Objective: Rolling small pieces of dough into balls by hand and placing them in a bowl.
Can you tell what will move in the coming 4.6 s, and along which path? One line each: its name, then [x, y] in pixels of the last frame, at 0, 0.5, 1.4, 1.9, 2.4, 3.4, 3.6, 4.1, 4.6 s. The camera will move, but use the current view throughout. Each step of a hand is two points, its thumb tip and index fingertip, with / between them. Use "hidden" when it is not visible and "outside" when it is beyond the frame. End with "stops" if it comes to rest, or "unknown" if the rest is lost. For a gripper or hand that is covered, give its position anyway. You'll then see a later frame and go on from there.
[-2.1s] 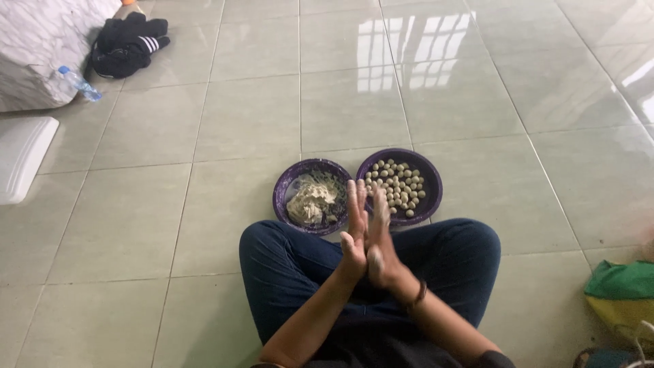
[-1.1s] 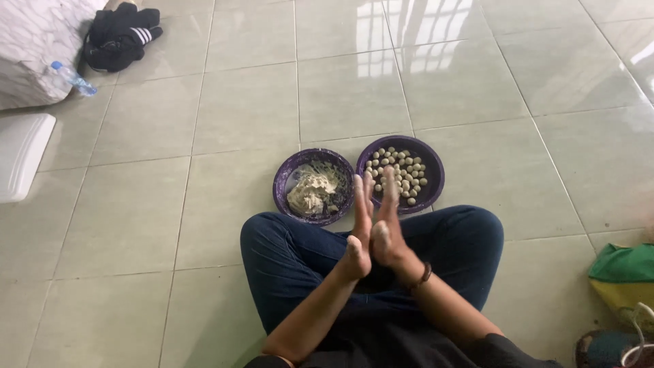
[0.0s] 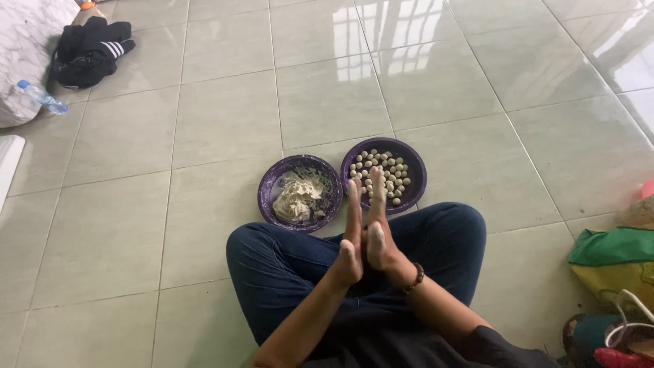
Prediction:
small dough ball: hidden hidden [543, 258] [566, 264] [555, 232] [336, 213] [337, 218] [340, 230] hidden
left hand: [346, 236]/[354, 181] [341, 237]/[358, 177] [527, 290]/[582, 203] [563, 264]/[618, 203] [572, 240]/[596, 178] [304, 222]/[316, 157] [309, 215]/[317, 161] [320, 232]/[329, 176] [338, 236]/[343, 185]
right hand: [351, 245]/[377, 179] [353, 247]/[386, 185] [549, 277]/[572, 216] [571, 290]/[593, 225] [556, 241]/[574, 184] [343, 188]/[344, 146] [320, 203]/[327, 163] [336, 211]/[341, 170] [354, 235]/[355, 190]

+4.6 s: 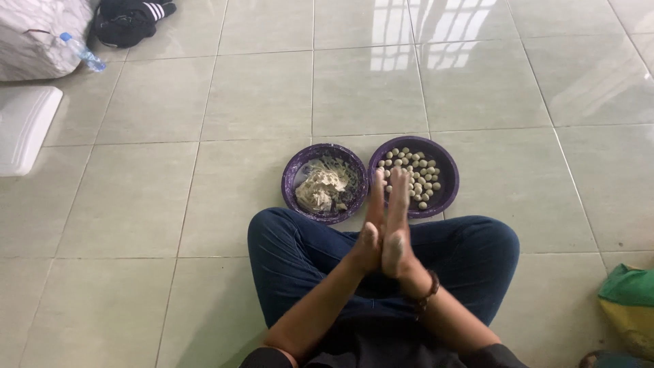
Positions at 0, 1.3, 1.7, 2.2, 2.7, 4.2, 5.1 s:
left hand: [371, 226]/[380, 175] [379, 224]/[381, 167] [366, 226]/[375, 173] [388, 218]/[385, 176] [363, 222]/[374, 174] [367, 216]/[372, 163] [361, 214]/[367, 170]
right hand: [385, 227]/[390, 181] [389, 217]/[394, 170] [390, 210]/[393, 168] [390, 210]/[392, 170] [387, 199]/[389, 162] [391, 208]/[396, 164] unknown

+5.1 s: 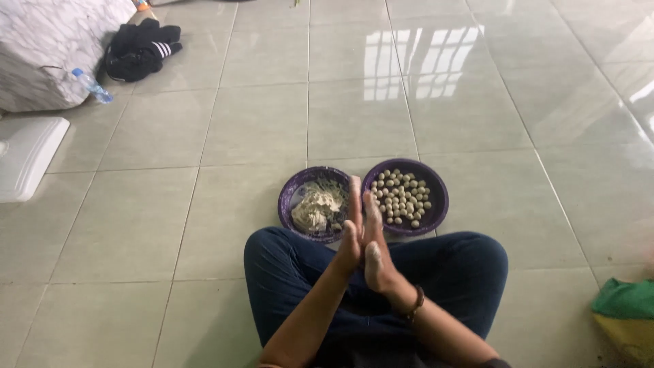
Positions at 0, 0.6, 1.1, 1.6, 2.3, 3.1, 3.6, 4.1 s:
left hand: [351, 222]/[356, 181] [363, 228]/[369, 177] [366, 217]/[367, 179] [352, 230]/[365, 183] [359, 232]/[369, 187] [358, 228]/[368, 180] [346, 214]/[357, 182] [319, 192]/[358, 182]

